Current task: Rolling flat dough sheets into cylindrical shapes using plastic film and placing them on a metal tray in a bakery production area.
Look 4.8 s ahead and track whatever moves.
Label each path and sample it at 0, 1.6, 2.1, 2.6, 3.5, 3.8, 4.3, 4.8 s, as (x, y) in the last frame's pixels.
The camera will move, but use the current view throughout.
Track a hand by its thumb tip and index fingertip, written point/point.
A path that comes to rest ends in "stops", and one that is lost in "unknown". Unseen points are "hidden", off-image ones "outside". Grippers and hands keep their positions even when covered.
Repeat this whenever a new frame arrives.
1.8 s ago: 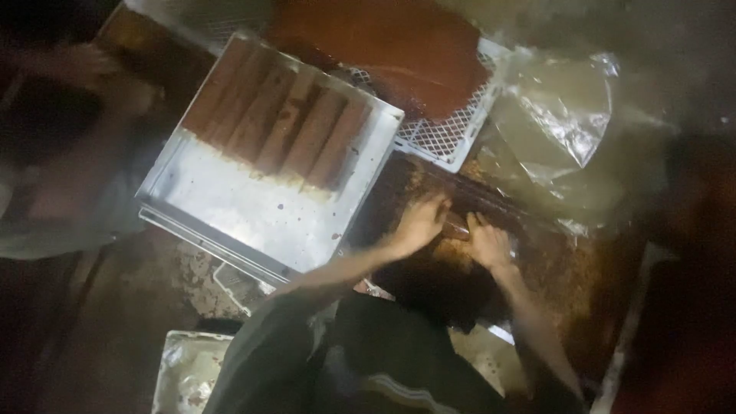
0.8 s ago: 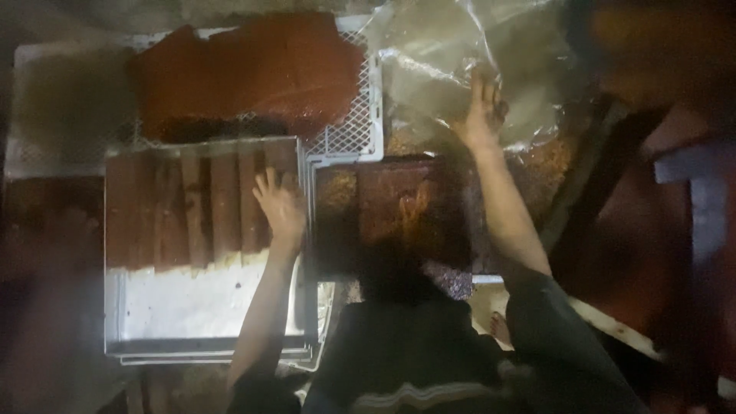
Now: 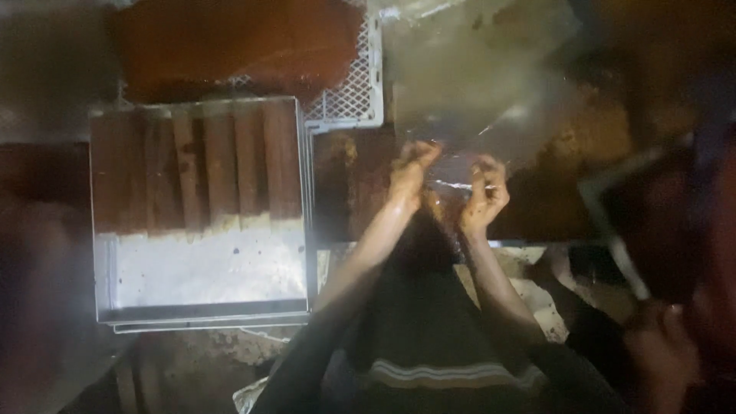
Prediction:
clear plastic film sheet: (466, 144) (416, 186) (413, 155) (405, 177) (409, 276) (409, 276) (390, 251) (395, 206)
brown dough sheet: hidden (273, 52) (248, 29) (260, 31) (434, 198) (412, 183) (419, 172) (417, 161)
left hand: (435, 152)/(432, 148) (293, 53)/(284, 56) (215, 18)/(223, 24) (218, 20)/(216, 22) (375, 179)/(368, 172) (382, 219)/(372, 197) (382, 241)/(380, 235) (390, 206)/(377, 192)
right hand: (473, 167)/(469, 181) (422, 183)/(424, 155) (424, 179)/(421, 154) (423, 178)/(421, 162) (463, 203)/(475, 187) (420, 241)/(444, 188) (401, 249)/(410, 225) (402, 193)/(416, 185)

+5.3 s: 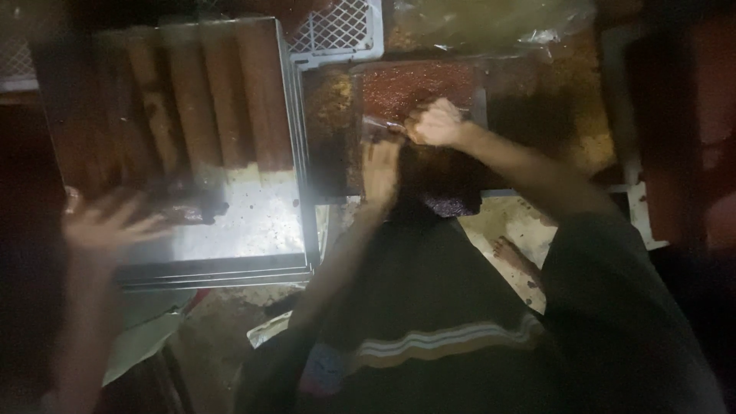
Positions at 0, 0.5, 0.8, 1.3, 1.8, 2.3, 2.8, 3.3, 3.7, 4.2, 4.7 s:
clear plastic film sheet: (397, 127) (404, 95) outside (408, 75) (387, 167) (391, 168) (385, 138) (178, 267) hidden hidden hidden
brown dough sheet: (416, 101) (415, 101) (434, 76) (446, 82) (416, 169) (425, 162) (407, 118) (295, 162) (110, 167) (115, 116) (123, 91)
left hand: (393, 157)/(395, 141) (413, 136)/(421, 123) (435, 91)/(443, 66) (444, 86)/(445, 56) (416, 176)/(418, 159) (405, 177)/(392, 166) (396, 119)/(391, 108) (338, 154)/(324, 133) (160, 175)/(94, 140) (144, 110)/(95, 58) (151, 90)/(121, 44)
right hand: (403, 135)/(417, 127) (409, 97)/(428, 98) outside (443, 119)/(453, 104) (430, 167)/(418, 149) (444, 167)/(452, 142) (419, 139)/(414, 103) (351, 202)/(346, 137) (227, 206)/(216, 177) (180, 162)/(171, 157) (174, 156)/(178, 152)

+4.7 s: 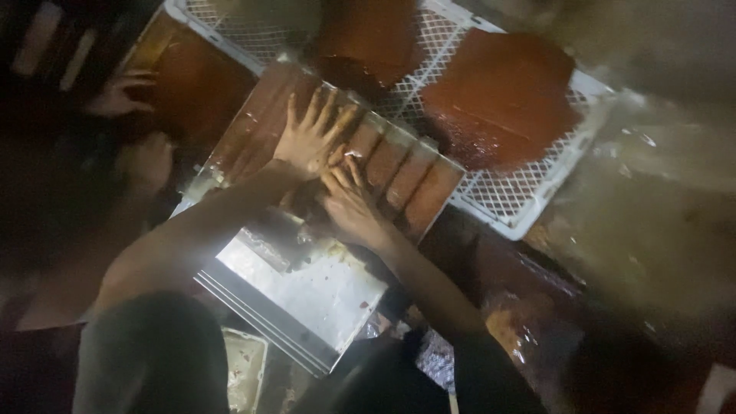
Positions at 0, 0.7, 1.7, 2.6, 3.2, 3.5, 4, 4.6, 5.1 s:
brown dough sheet: (339, 152) (327, 160) stops
clear plastic film sheet: hidden (725, 246) (726, 215) outside (714, 190) outside outside outside outside
left hand: (345, 147)/(355, 108) (380, 196)/(360, 159) (700, 100)/outside outside (685, 181)/(688, 166) (722, 152)/(730, 152) (690, 95)/(723, 52) (605, 332)/(606, 326) (502, 356)/(553, 370)
right hand: (323, 206)/(326, 203) (641, 241)/(690, 235) (641, 239)/(699, 205) outside (714, 161)/(703, 165) (717, 154)/(708, 159) outside outside (686, 413)/(676, 401)

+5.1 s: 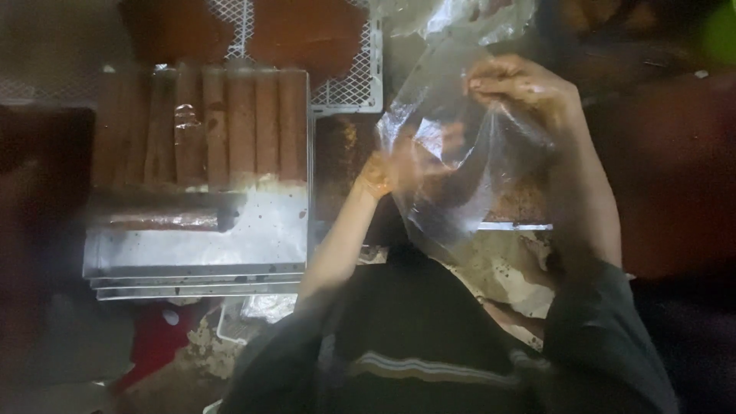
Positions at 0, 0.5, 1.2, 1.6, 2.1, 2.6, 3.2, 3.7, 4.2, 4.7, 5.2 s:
clear plastic film sheet: (460, 155) (412, 151) (416, 153) (417, 156) (416, 146) (415, 143) (429, 125) (429, 125) (429, 125) (400, 212) (401, 161)
brown dough sheet: hidden hidden hidden hidden (310, 30) (311, 24) outside (424, 175) (413, 153) (412, 154) (411, 140)
left hand: (383, 154)/(415, 139) (377, 192)/(379, 183) (407, 178)/(413, 147) (411, 146)/(399, 127) (289, 34)/(275, 41) (283, 7)/(277, 15) (345, 44)/outside (382, 184)/(368, 172) (387, 218)/(366, 204) (372, 210)/(370, 209) (390, 175)/(383, 177)

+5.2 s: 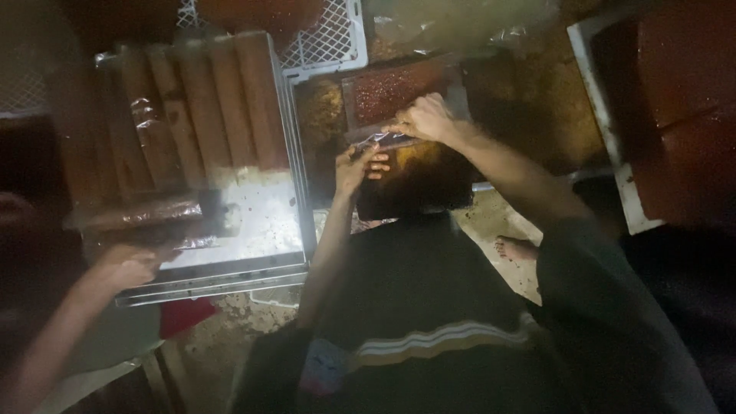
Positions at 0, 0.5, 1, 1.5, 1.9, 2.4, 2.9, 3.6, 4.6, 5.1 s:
clear plastic film sheet: (389, 136) (394, 131) (395, 94) (428, 34) (412, 106) (393, 125) (393, 136) (333, 147) hidden hidden
brown dough sheet: (400, 101) (405, 103) (402, 103) (407, 83) (426, 92) (408, 160) (414, 158) (345, 140) (152, 279) (152, 279)
left hand: (381, 146)/(376, 148) (404, 174)/(410, 151) (411, 135)/(411, 120) (419, 95)/(424, 74) (422, 95)/(416, 90) (405, 177)/(403, 156) (404, 183)/(378, 178) (369, 139)/(362, 142) (257, 277)/(257, 264) (378, 122)/(385, 117)
right hand: (392, 133)/(409, 129) (404, 140)/(409, 131) (398, 94)/(417, 92) (449, 18)/(452, 10) (410, 121)/(431, 95) (423, 171)/(409, 154) (433, 156)/(436, 137) (382, 173)/(384, 141) (224, 238)/(242, 237) outside

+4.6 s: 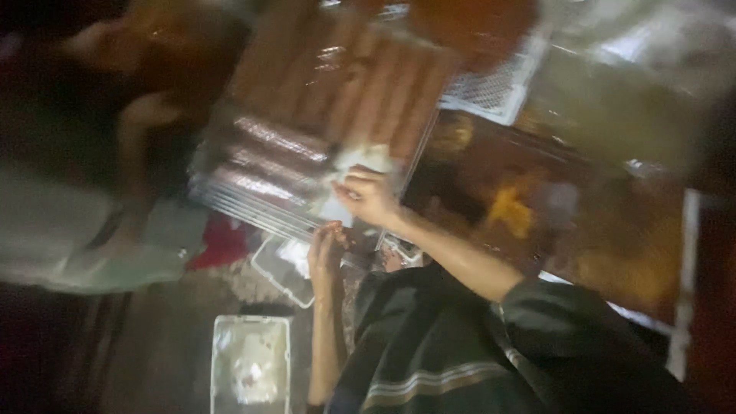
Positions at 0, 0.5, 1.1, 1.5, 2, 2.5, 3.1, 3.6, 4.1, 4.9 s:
clear plastic film sheet: hidden (627, 84) (619, 87) (597, 133) (511, 196) (513, 200) (528, 141) (506, 172) (505, 191) (505, 180)
left hand: (334, 233)/(337, 222) (515, 167)/(518, 167) (490, 153)/(496, 155) (534, 159)/(515, 155) (460, 198)/(468, 195) (451, 190)/(453, 190) (444, 154)/(450, 165) (445, 209)/(443, 205) (440, 213)/(445, 182) outside
right hand: (335, 183)/(347, 192) (601, 98)/(630, 80) (710, 63)/(699, 70) (568, 162)/(573, 167) (547, 218)/(597, 211) (556, 206)/(583, 207) (669, 92)/(699, 83) (562, 149)/(583, 145) (495, 181)/(510, 160) (480, 233)/(493, 199)

